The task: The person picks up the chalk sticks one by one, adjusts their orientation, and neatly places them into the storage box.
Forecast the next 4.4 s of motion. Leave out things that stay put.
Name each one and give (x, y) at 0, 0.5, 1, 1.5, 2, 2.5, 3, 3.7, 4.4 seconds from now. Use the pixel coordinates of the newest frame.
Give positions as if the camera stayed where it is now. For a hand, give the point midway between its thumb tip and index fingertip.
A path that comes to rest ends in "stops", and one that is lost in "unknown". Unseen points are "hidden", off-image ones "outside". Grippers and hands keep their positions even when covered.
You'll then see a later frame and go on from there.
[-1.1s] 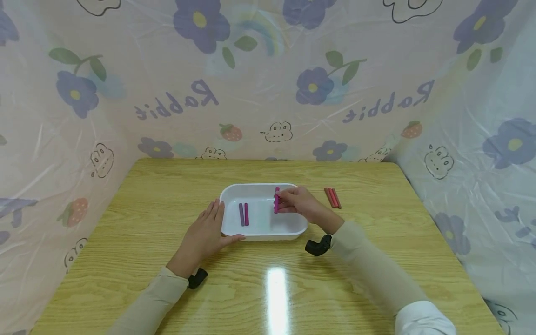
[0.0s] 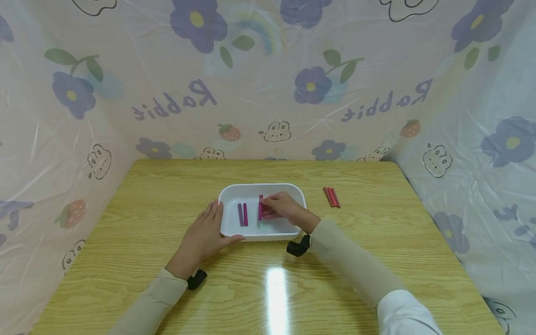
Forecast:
magenta chalk stick: (260, 207) (254, 208) (254, 210) (255, 211) (254, 212) (249, 213) stops
right hand: (261, 204) (254, 206) (255, 208) (255, 209) (255, 209) (255, 210) (255, 209) (255, 207) (263, 189)

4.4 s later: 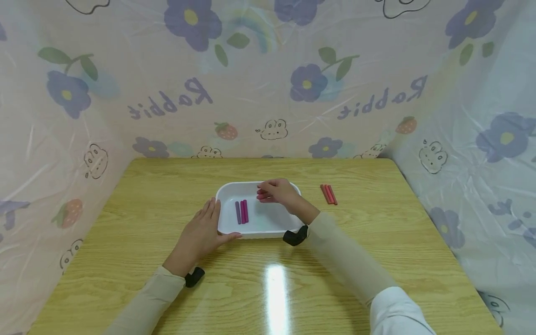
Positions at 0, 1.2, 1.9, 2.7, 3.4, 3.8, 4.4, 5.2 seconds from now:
dusty rose-red chalk stick: (333, 195) (333, 195) (333, 195) (332, 194) (332, 193) (332, 193) (335, 189) (327, 181)
right hand: (260, 187) (339, 183) (335, 190) (334, 192) (335, 194) (336, 193) (337, 188) (329, 177)

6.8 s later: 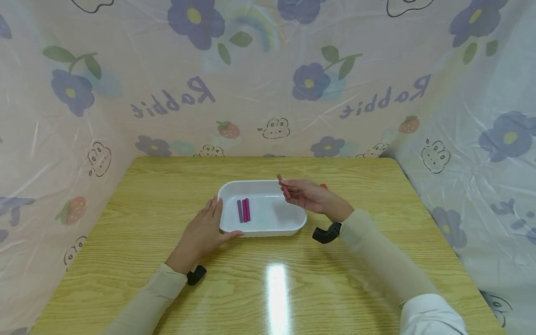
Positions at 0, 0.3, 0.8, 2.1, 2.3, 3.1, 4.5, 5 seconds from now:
dusty rose-red chalk stick: (283, 186) (277, 189) (269, 195) (259, 207) (258, 208) (258, 209) (252, 210) (252, 210)
right hand: (283, 184) (278, 188) (270, 194) (260, 206) (259, 208) (258, 208) (259, 208) (255, 204)

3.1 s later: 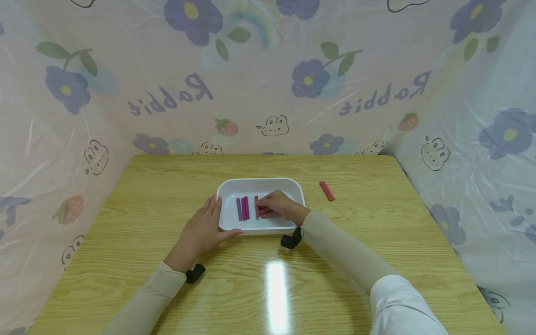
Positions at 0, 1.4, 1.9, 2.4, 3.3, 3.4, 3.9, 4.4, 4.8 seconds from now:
right hand: (257, 206) (258, 206) (254, 202) (262, 188) (324, 171) (327, 172) (336, 183) (332, 187) (332, 188)

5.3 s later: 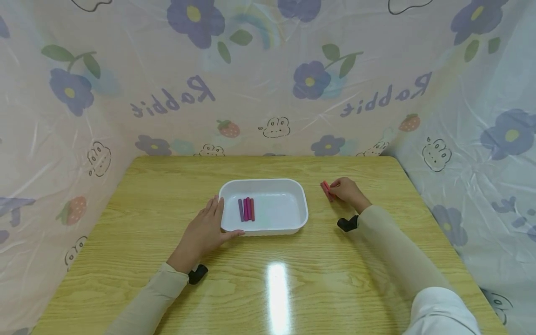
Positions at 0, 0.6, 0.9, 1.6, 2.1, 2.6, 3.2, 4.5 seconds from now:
bright coral-red chalk stick: (330, 191) (330, 190) (331, 189) (337, 187) (336, 183) (331, 180) (320, 179) (293, 191)
right hand: (333, 189) (331, 190) (333, 190) (339, 186) (338, 182) (334, 178) (322, 179) (294, 190)

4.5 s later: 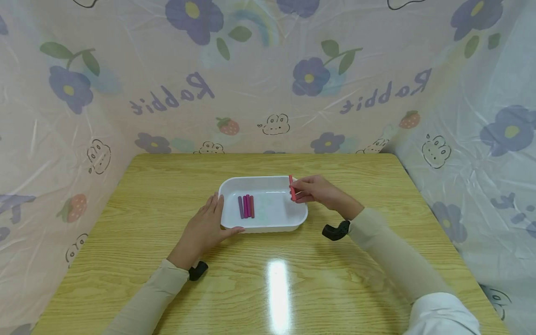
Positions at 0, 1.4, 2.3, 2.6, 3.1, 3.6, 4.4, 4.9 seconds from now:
bright coral-red chalk stick: (292, 188) (271, 196) (265, 201) (263, 202) (263, 204) (262, 205) (255, 206) (255, 206)
right hand: (294, 187) (272, 195) (266, 201) (264, 203) stops

